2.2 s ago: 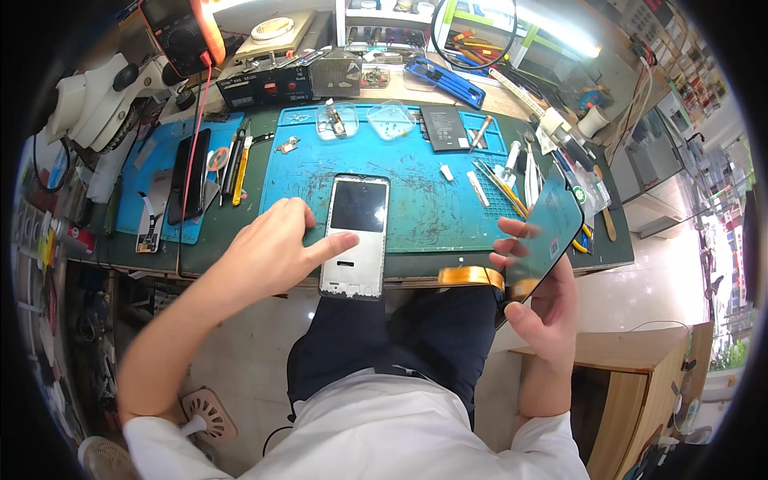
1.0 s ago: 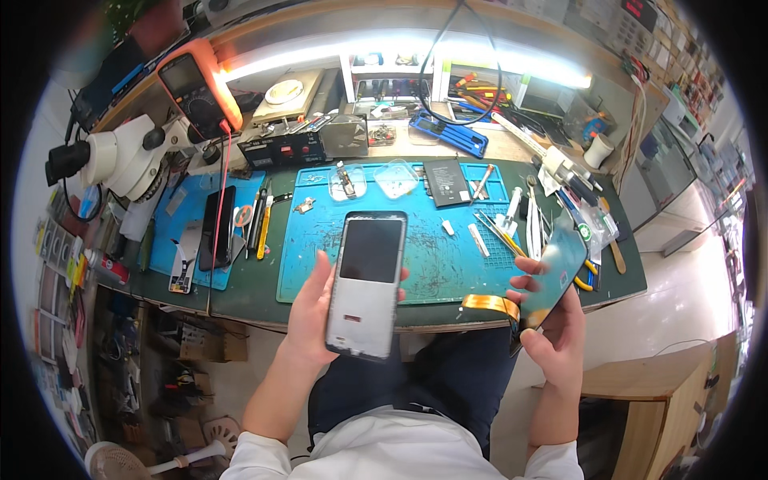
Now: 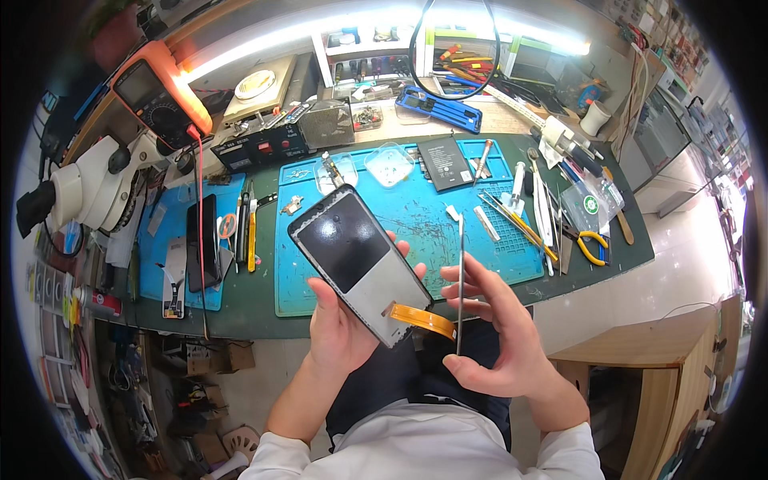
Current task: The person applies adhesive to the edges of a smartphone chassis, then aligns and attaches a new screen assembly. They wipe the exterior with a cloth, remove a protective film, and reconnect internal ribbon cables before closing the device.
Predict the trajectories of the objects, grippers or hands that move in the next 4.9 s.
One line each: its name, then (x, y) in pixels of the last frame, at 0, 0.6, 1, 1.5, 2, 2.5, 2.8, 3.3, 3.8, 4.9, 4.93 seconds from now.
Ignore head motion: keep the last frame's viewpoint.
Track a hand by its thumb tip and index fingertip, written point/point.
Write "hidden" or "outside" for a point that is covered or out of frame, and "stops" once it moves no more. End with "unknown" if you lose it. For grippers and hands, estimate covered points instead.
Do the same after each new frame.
smartphone chassis: (360, 264) (364, 265) (381, 268) (374, 258) (369, 256) (378, 266) (391, 274) (423, 292) (443, 301) stops
black screen assembly with orange ribbon cable: (461, 286) (464, 281) (443, 284) (431, 303) (425, 300) (434, 293) (432, 291) (462, 292) (469, 297) (456, 299) (455, 299)
left hand: (305, 279)/(380, 230) (318, 294)/(371, 224) (365, 320)/(370, 231) (341, 296)/(372, 227) (331, 296)/(366, 226) (356, 314)/(375, 231) (384, 323)/(380, 229) (435, 332)/(421, 243) (454, 335)/(444, 252) (459, 332)/(452, 251) (459, 332)/(452, 251)
right hand: (453, 360)/(466, 254) (456, 355)/(474, 254) (450, 360)/(464, 263) (452, 360)/(457, 266) (452, 361)/(454, 260) (446, 361)/(462, 259) (450, 361)/(462, 259) (458, 362)/(476, 261) (460, 364)/(481, 261) stops

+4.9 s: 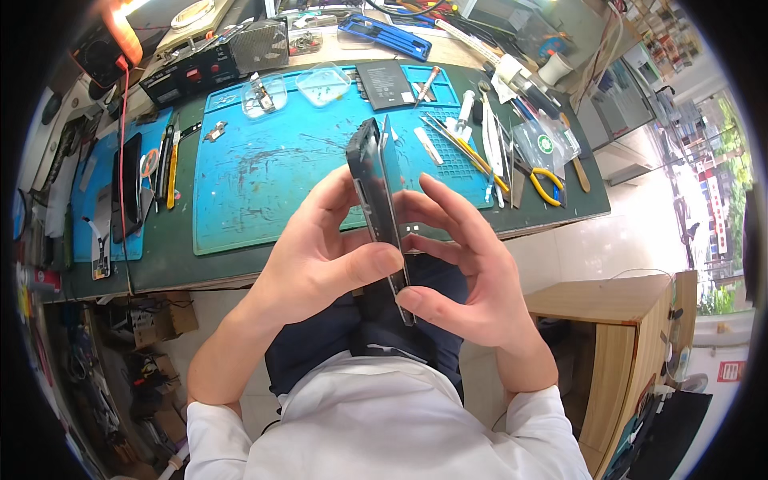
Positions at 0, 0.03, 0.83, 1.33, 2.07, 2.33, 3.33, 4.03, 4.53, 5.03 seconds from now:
smartphone chassis: (377, 220) (376, 219) (356, 193) (353, 194) (349, 194) (343, 206) hidden (281, 208) (293, 206) (276, 200)
black screen assembly with orange ribbon cable: (394, 218) (392, 218) (367, 191) (368, 192) (362, 194) (344, 205) hidden (281, 208) (293, 206) (276, 200)
small white cloth: (504, 90) (504, 90) (504, 90) (504, 90) (504, 90) (504, 90) (504, 90) (504, 90) (510, 95) (516, 101)
left hand: (398, 254)/(389, 165) (398, 254)/(389, 165) (363, 245)/(356, 162) unknown
right hand: (401, 299)/(428, 175) (401, 299)/(427, 174) (383, 294)/(413, 169) (376, 294)/(412, 166) (376, 288)/(414, 168) (383, 271)/(421, 157) (433, 238)/(467, 174) (571, 122)/(571, 110) (507, 89)/(499, 81) (525, 93)/(518, 83)

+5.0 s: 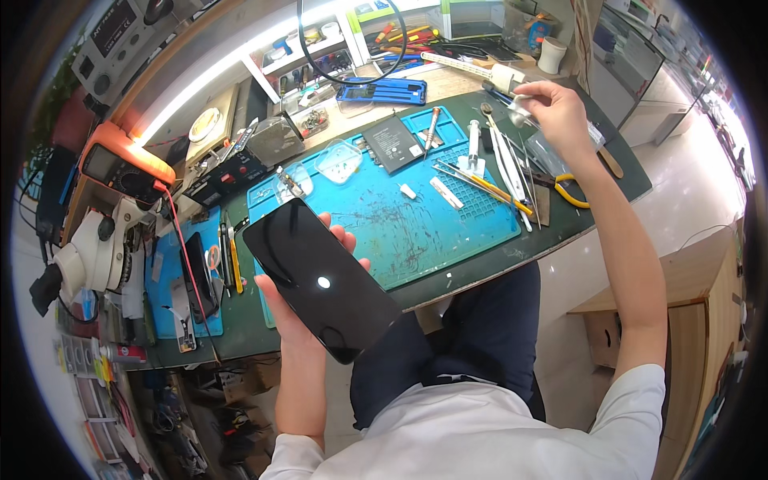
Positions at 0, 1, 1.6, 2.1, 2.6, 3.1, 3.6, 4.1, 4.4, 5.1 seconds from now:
smartphone chassis: (320, 278) (311, 281) (309, 284) (310, 284) (366, 286) (371, 300) (372, 299) (368, 284) (377, 270) (405, 286)
black screen assembly with orange ribbon cable: (320, 278) (311, 281) (309, 284) (310, 284) (366, 286) (371, 300) (372, 299) (368, 284) (377, 270) (405, 286)
left hand: (241, 283)/(319, 216) (225, 293)/(309, 206) (223, 301)/(310, 205) (222, 299)/(313, 205) (315, 285)/(324, 251) (329, 287)/(333, 269) (327, 280)/(335, 263) (401, 325)/(362, 268) (403, 307)/(374, 251) (413, 306)/(400, 247)
right hand: (526, 98)/(516, 90) (352, 302)/(365, 337) (352, 314)/(363, 343) (355, 318)/(361, 343) (418, 326)/(425, 317) (422, 337)/(428, 330) (425, 335)/(433, 335) (427, 325)/(439, 326) (427, 315)/(444, 329) (522, 130)/(528, 125)

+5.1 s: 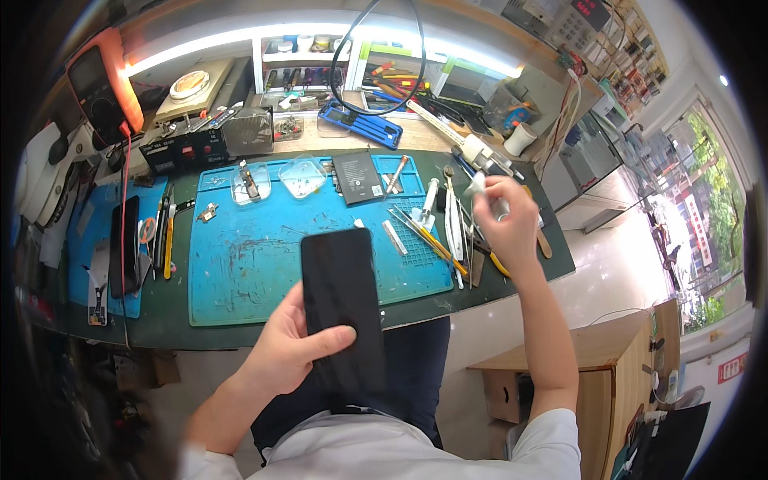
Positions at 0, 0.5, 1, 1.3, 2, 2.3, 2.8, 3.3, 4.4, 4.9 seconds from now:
smartphone chassis: (343, 314) (353, 334) (344, 329) (341, 322) (316, 282) (315, 283) (309, 279) (305, 272) (320, 367) (319, 366)
black screen assembly with orange ribbon cable: (343, 314) (353, 334) (344, 329) (341, 322) (316, 282) (315, 283) (309, 279) (305, 272) (320, 367) (319, 366)
small white cloth: (482, 191) (390, 257) (367, 281) (364, 322) (404, 304) (380, 307) (361, 321) (365, 336) (405, 280) (353, 311)
left hand: (350, 335)/(343, 277) (357, 354)/(353, 296) (350, 350)/(350, 293) (346, 342)/(340, 288) (322, 278)/(322, 265) (324, 283)/(315, 264) (320, 279)/(310, 257) (338, 292)/(300, 254) (320, 348)/(335, 330) (318, 338)/(334, 322)
right hand: (477, 198)/(483, 195) (412, 261)/(398, 249) (401, 293)/(374, 273) (394, 327)/(372, 313) (417, 312)/(417, 292) (394, 315)/(389, 297) (374, 329)/(369, 312) (386, 317)/(369, 303) (425, 285)/(413, 264) (381, 331)/(371, 305)

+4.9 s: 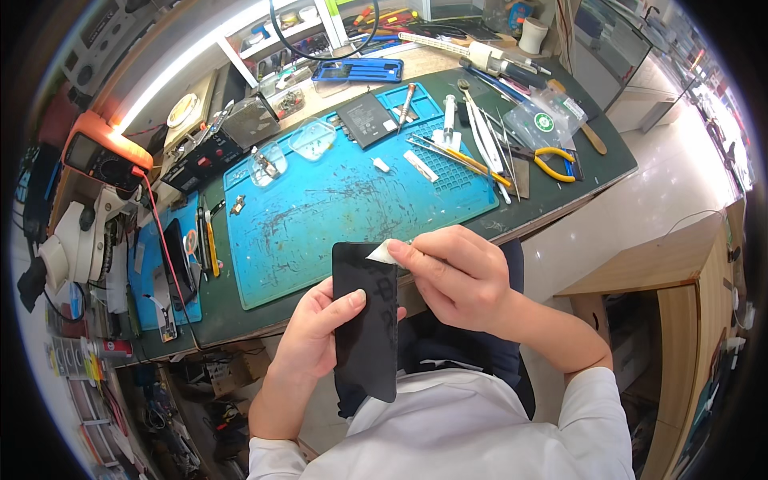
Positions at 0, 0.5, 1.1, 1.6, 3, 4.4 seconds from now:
smartphone chassis: (365, 320) (366, 305) (344, 269) (340, 252) (337, 236) (373, 236)
black screen assembly with orange ribbon cable: (365, 320) (366, 305) (344, 269) (340, 253) hidden (365, 239)
small white cloth: (383, 253) (383, 281) (405, 369) (449, 250) (455, 177) (455, 177)
left hand: (356, 291)/(375, 271) (354, 283)/(369, 259) (311, 240)/(322, 229) (309, 228)/(317, 217) (339, 270)/(332, 232) (336, 287)/(327, 241)
right hand: (423, 269)/(395, 242) (420, 287)/(393, 274) (428, 357)/(406, 362) (474, 240)/(471, 212) (344, 224)/(328, 206) (390, 264)/(365, 269)

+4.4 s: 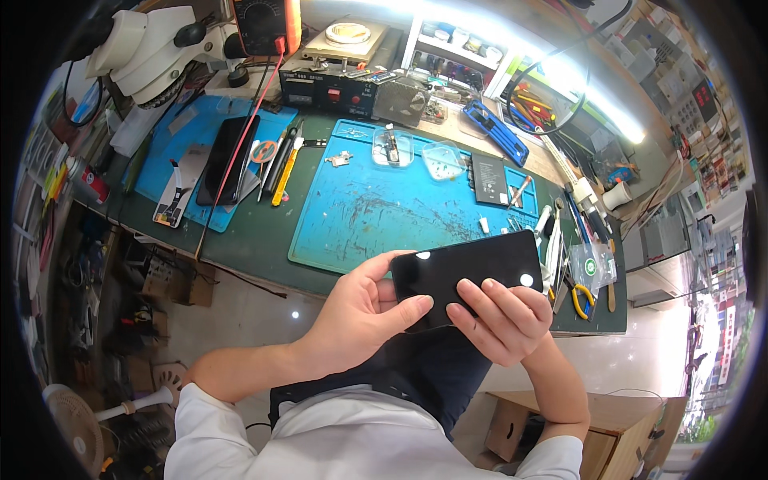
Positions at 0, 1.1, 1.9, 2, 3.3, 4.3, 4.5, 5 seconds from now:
smartphone chassis: (468, 280) (442, 240) (426, 250) stops
left hand: (425, 303)/(425, 257) (394, 208)/(434, 232) (421, 309)/(437, 259) (423, 307)/(438, 257) (441, 295)/(461, 252) (439, 294)/(465, 255) stops
right hand: (472, 309)/(452, 301) (480, 257)/(472, 239) (428, 210)/(428, 202) (439, 199)/(437, 195) (490, 273)/(483, 254) stops

